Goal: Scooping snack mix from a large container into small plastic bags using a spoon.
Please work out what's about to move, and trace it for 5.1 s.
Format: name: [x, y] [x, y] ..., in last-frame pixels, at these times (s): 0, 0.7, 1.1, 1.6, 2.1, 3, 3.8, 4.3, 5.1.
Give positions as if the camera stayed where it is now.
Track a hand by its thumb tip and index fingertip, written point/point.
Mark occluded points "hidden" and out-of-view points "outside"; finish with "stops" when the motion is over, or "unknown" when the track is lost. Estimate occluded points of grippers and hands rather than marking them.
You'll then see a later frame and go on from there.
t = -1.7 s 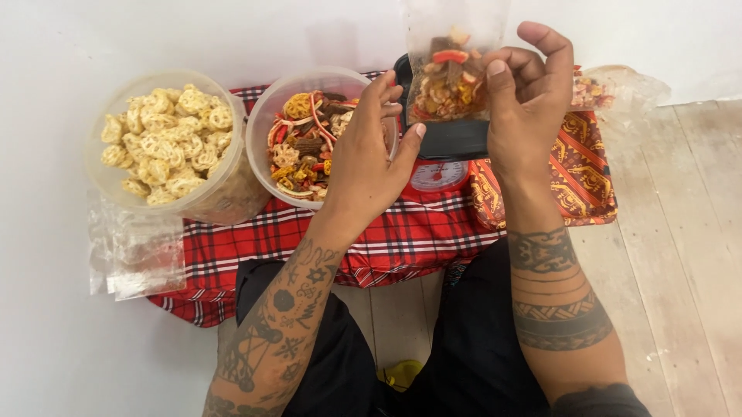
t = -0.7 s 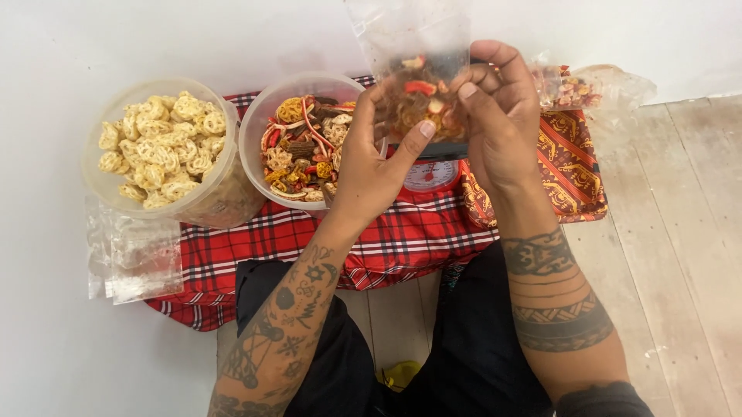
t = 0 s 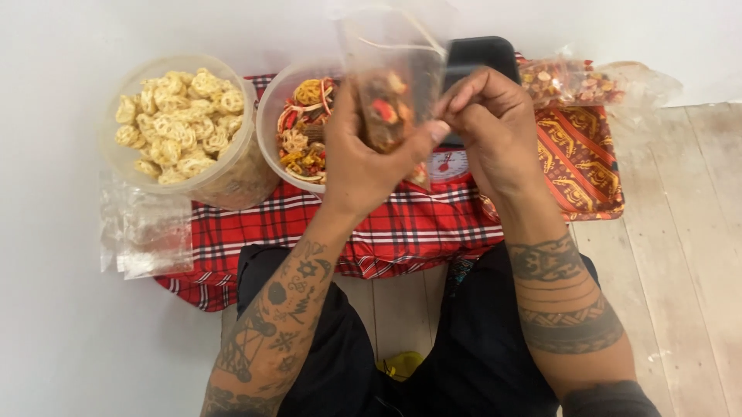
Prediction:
clear plastic bag of snack mix: [394, 93] [183, 132] [164, 157] [193, 128] [207, 123] [214, 120] [232, 118] [237, 121] [251, 129]
metal spoon: hidden hidden [328, 149] [321, 159] [305, 162] [293, 164] [315, 150] [324, 143] [312, 144]
left hand: [437, 131]/[401, 90] [234, 145]/[199, 103] [185, 159]/[139, 97] [238, 142]/[183, 82] [256, 142]/[203, 88] [262, 149]/[199, 95] [269, 160]/[206, 102] [269, 163]/[209, 105] [275, 174]/[223, 115]
right hand: [455, 111]/[458, 107] [348, 207]/[334, 185] [336, 140]/[338, 130] [328, 155]/[333, 157] [314, 162]/[310, 160] [306, 166]/[302, 156] [327, 146]/[324, 144] [347, 125]/[337, 129] [325, 147]/[322, 137]

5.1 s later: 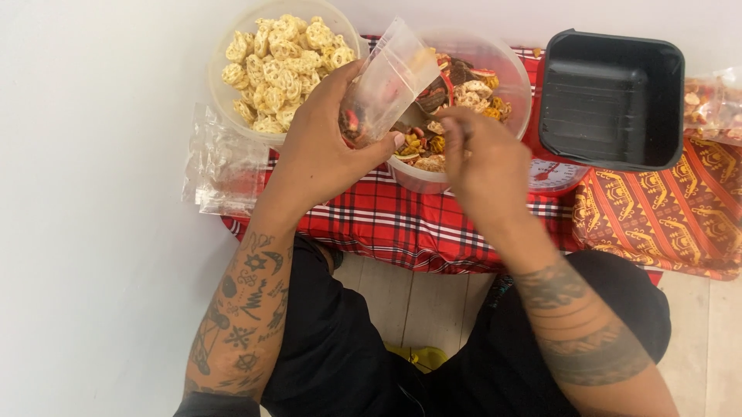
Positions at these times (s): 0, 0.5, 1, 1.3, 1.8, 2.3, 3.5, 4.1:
clear plastic bag of snack mix: [384, 88] [381, 90] [384, 92] [384, 90] [378, 93] [378, 98] [373, 99] [390, 127]
metal spoon: [438, 117] [426, 129] [445, 115] [443, 125] [454, 123] [477, 108] [461, 115] [507, 93]
left hand: [394, 139]/[360, 67] [392, 141]/[358, 71] [392, 141]/[358, 72] [389, 144]/[359, 68] [382, 145]/[355, 62] [393, 148]/[357, 69] [392, 146]/[359, 77] [394, 174]/[374, 116]
right hand: [449, 123]/[448, 112] [439, 130]/[432, 122] [472, 109]/[466, 106] [456, 127]/[456, 120] [469, 112]/[462, 118] [520, 86]/[505, 96] [490, 100]/[479, 101] [552, 75]/[534, 80]

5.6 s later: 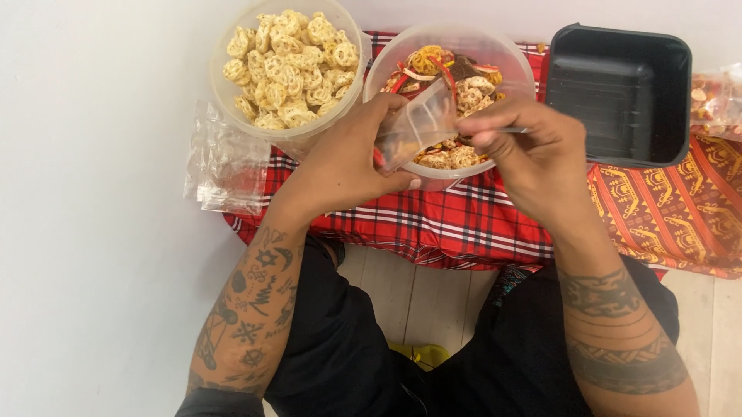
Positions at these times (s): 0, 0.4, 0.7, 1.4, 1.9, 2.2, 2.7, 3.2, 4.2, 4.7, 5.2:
clear plastic bag of snack mix: [414, 127] [413, 122] [414, 128] [392, 107] [387, 107] [389, 108] [389, 110] [404, 116] [418, 181] [408, 166] [398, 142]
metal spoon: [466, 130] [505, 108] [458, 134] [440, 141] [470, 95] [452, 119] [447, 125] [464, 133] [509, 133] [540, 122] [566, 106]
left hand: [410, 184]/[402, 103] [408, 177]/[405, 101] [413, 179]/[405, 104] [395, 149]/[377, 90] [390, 148]/[370, 88] [389, 148]/[372, 87] [390, 149]/[372, 90] [403, 157]/[385, 90] [448, 209]/[407, 157] [410, 184]/[392, 139] [390, 161]/[371, 106]
right hand: [471, 136]/[469, 128] [525, 108]/[529, 101] [481, 132]/[472, 123] [449, 140]/[443, 135] [487, 102]/[481, 97] [466, 122]/[461, 113] [460, 121]/[459, 112] [485, 118]/[480, 114] [547, 112]/[539, 105] [593, 105]/[580, 87] [630, 84]/[627, 73]

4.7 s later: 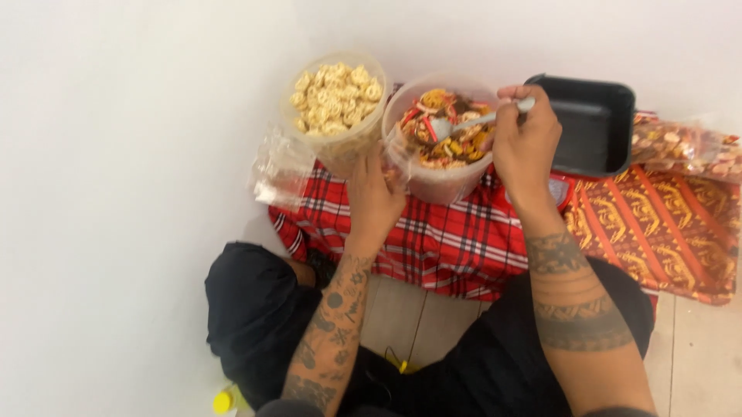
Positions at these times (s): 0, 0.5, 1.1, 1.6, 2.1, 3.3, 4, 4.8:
clear plastic bag of snack mix: [394, 166] [385, 143] [391, 138] [395, 134] [397, 128] [381, 158] [379, 156] [359, 136]
metal spoon: [478, 120] [493, 108] [477, 122] [414, 118] [412, 109] [407, 136] [421, 115] [428, 93]
left hand: [396, 181]/[382, 143] [379, 158]/[366, 116] [376, 153]/[378, 105] [392, 157]/[380, 102] [404, 155]/[390, 98] [388, 170]/[401, 139] [387, 165]/[404, 131] [379, 135]/[362, 111]
right hand: [510, 107]/[501, 96] [529, 90]/[527, 84] [513, 105]/[511, 95] [429, 106]/[425, 100] [424, 101]/[423, 96] [405, 132]/[410, 137] [444, 98]/[438, 109] [445, 90]/[443, 81]

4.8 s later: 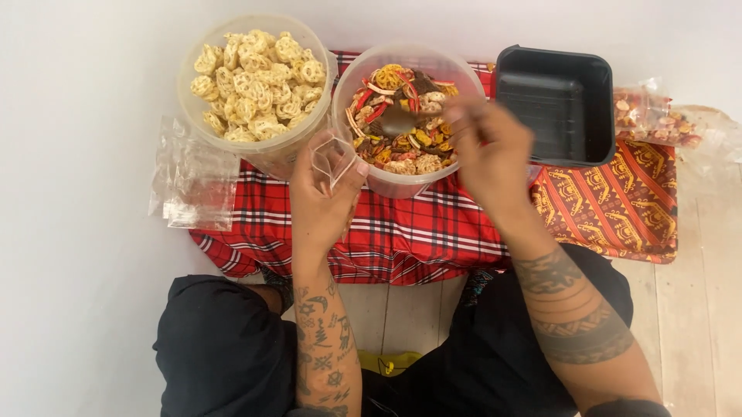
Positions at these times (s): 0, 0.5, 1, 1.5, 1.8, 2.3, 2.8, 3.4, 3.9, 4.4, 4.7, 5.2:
clear plastic bag of snack mix: [335, 169] [344, 160] [349, 158] [352, 158] [353, 159] [361, 159] [369, 167] [380, 181] [383, 205] [386, 222] [392, 206] [410, 159]
metal spoon: [427, 116] [416, 131] [434, 117] [399, 139] [429, 123] [477, 110] [428, 151] [413, 169] [425, 159] [426, 158] [438, 150] [487, 115]
left hand: [363, 169]/[334, 134] [372, 170]/[344, 134] [375, 170]/[347, 134] [384, 168]/[351, 132] [377, 172]/[346, 134] [388, 177]/[351, 125] [385, 189]/[362, 129] [401, 197]/[378, 137] [387, 203]/[408, 159] [388, 194]/[398, 161] [389, 206]/[406, 157] [415, 218]/[397, 158]
right hand: [450, 113]/[447, 102] [436, 121]/[433, 117] [469, 99]/[466, 96] [409, 133]/[402, 129] [453, 108]/[450, 104] [525, 84]/[514, 81] [459, 133]/[451, 126] [426, 166]/[425, 163] [444, 145]/[444, 143] [433, 148]/[432, 146] [448, 136]/[452, 133] [545, 97]/[532, 94]

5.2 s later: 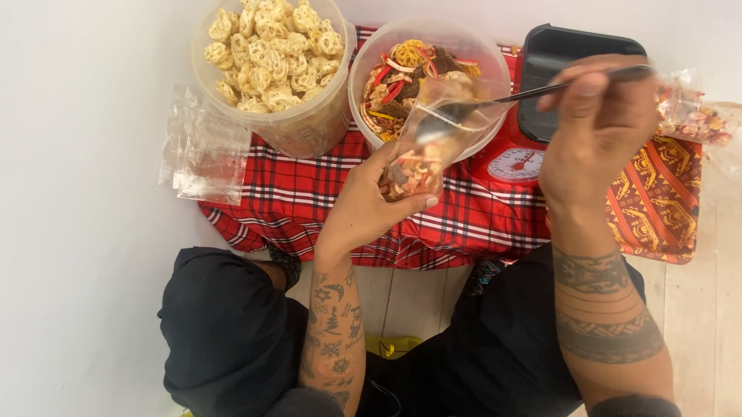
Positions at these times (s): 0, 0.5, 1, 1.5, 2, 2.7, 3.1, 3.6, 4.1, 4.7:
clear plastic bag of snack mix: [431, 141] [427, 141] [430, 146] [433, 143] [425, 143] [362, 110] [362, 113] [369, 118] [385, 112] [549, 97]
metal spoon: [522, 96] [530, 99] [524, 115] [511, 115] [503, 112] [462, 92] [427, 126] [415, 146] hidden hidden
left hand: [433, 203]/[417, 140] [427, 201]/[413, 140] [429, 205]/[420, 147] [434, 200]/[423, 145] [429, 192]/[415, 140] [396, 161]/[367, 126] [400, 159]/[370, 128] [404, 161]/[376, 129] [418, 166]/[388, 128] [547, 146]/[532, 86]
right hand: [591, 77]/[574, 75] [582, 88]/[568, 84] [575, 93]/[567, 90] [548, 97]/[549, 94] [546, 98]/[541, 94] [470, 91]/[466, 82] [429, 128]/[422, 119] [413, 146]/[405, 136] [431, 171]/[418, 144] [549, 146]/[548, 97]

